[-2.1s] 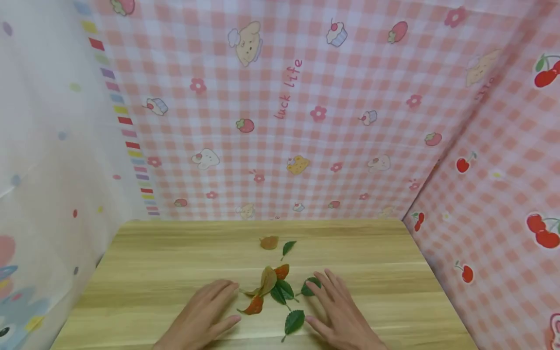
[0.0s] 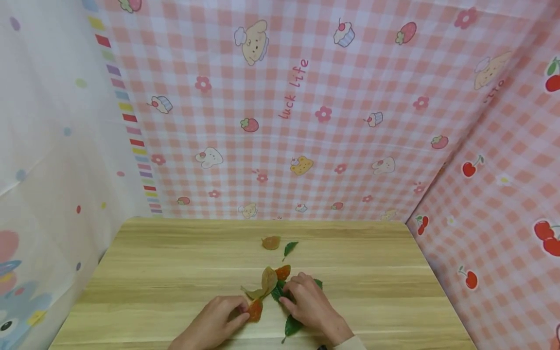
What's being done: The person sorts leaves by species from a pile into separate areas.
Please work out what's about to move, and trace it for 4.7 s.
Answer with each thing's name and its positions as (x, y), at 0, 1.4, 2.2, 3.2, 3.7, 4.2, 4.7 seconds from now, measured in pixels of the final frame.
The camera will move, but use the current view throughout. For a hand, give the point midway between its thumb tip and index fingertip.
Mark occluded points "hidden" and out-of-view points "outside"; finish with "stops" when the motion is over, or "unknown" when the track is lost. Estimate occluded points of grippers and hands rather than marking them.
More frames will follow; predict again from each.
pointed orange-red leaf: (255, 310) (234, 308) (220, 300) (206, 281) (196, 274) (193, 270) (191, 261)
narrow dark green leaf: (282, 286) (283, 288) (286, 289) (297, 293) (307, 293) (316, 306) (316, 307)
left hand: (251, 310) (232, 305) (220, 299) (206, 282) (196, 276) (192, 273) (191, 265)
right hand: (280, 291) (286, 291) (291, 290) (302, 290) (311, 290) (318, 300) (319, 302)

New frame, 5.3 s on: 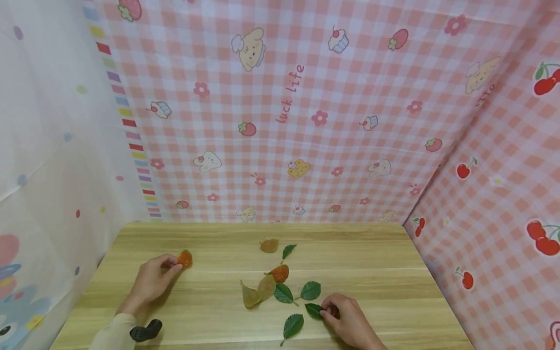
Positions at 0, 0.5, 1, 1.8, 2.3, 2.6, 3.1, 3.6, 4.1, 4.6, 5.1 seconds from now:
narrow dark green leaf: (314, 310) (313, 311) (314, 311) (319, 303) (329, 287) (337, 276) (351, 266) (356, 260) stops
right hand: (317, 306) (316, 306) (317, 306) (321, 299) (329, 288) (336, 278) (349, 268) (354, 263) (358, 261) stops

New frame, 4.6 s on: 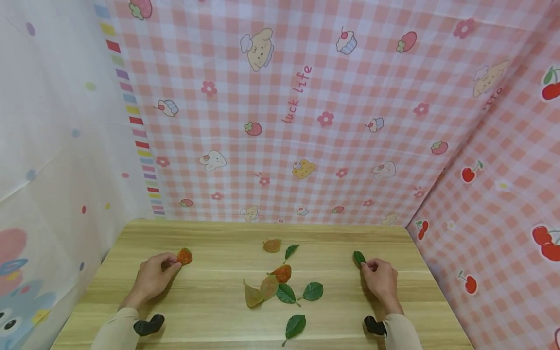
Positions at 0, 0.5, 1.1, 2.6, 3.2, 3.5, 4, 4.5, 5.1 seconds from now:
left hand: (184, 260) (184, 260) (185, 260) (186, 261) (185, 261) (185, 258) (175, 248) (194, 248) (230, 271)
right hand: (359, 261) (359, 260) (359, 260) (358, 260) (360, 259) (360, 261) (348, 266) (328, 274) (309, 294)

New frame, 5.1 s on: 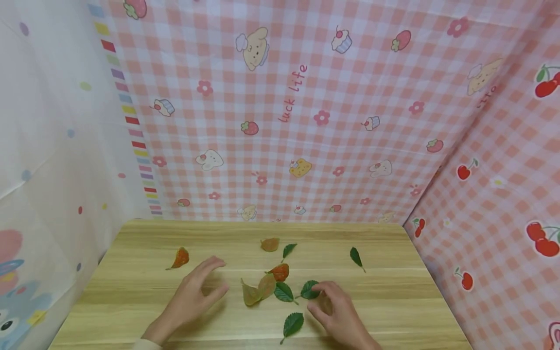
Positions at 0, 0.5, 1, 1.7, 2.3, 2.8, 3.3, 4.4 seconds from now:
left hand: (228, 271) (247, 290) (255, 296) (255, 295) (259, 297) (257, 298) (255, 298) (250, 290)
right hand: (307, 292) (294, 297) (287, 290) stops

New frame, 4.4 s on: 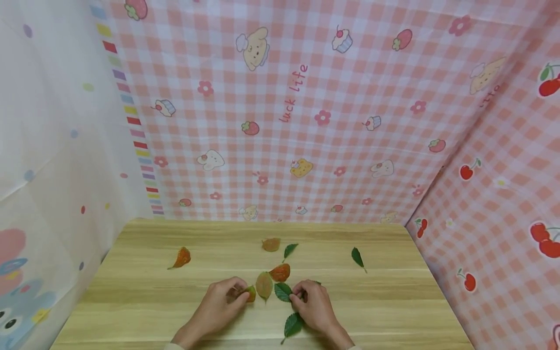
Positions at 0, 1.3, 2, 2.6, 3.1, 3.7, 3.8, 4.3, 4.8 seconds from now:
orange leaf with yellowish underside: (250, 294) (214, 292) (205, 272) (204, 261) (204, 260) (203, 258) stops
left hand: (250, 289) (217, 283) (206, 266) (204, 259) (203, 259) (201, 259) stops

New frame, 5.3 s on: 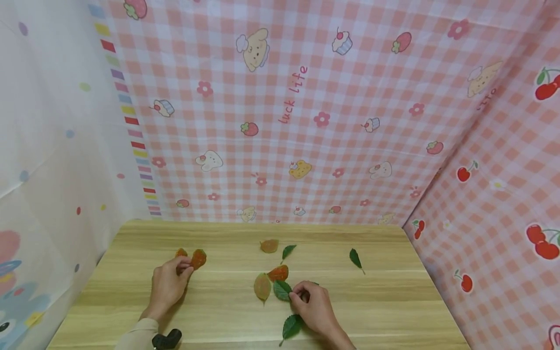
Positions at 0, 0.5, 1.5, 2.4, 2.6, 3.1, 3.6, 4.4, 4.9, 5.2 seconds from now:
broad green serrated leaf: (283, 290) (292, 283) (329, 266) (368, 254) (371, 253) (371, 256) stops
right hand: (288, 289) (296, 285) (330, 270) (366, 258) stops

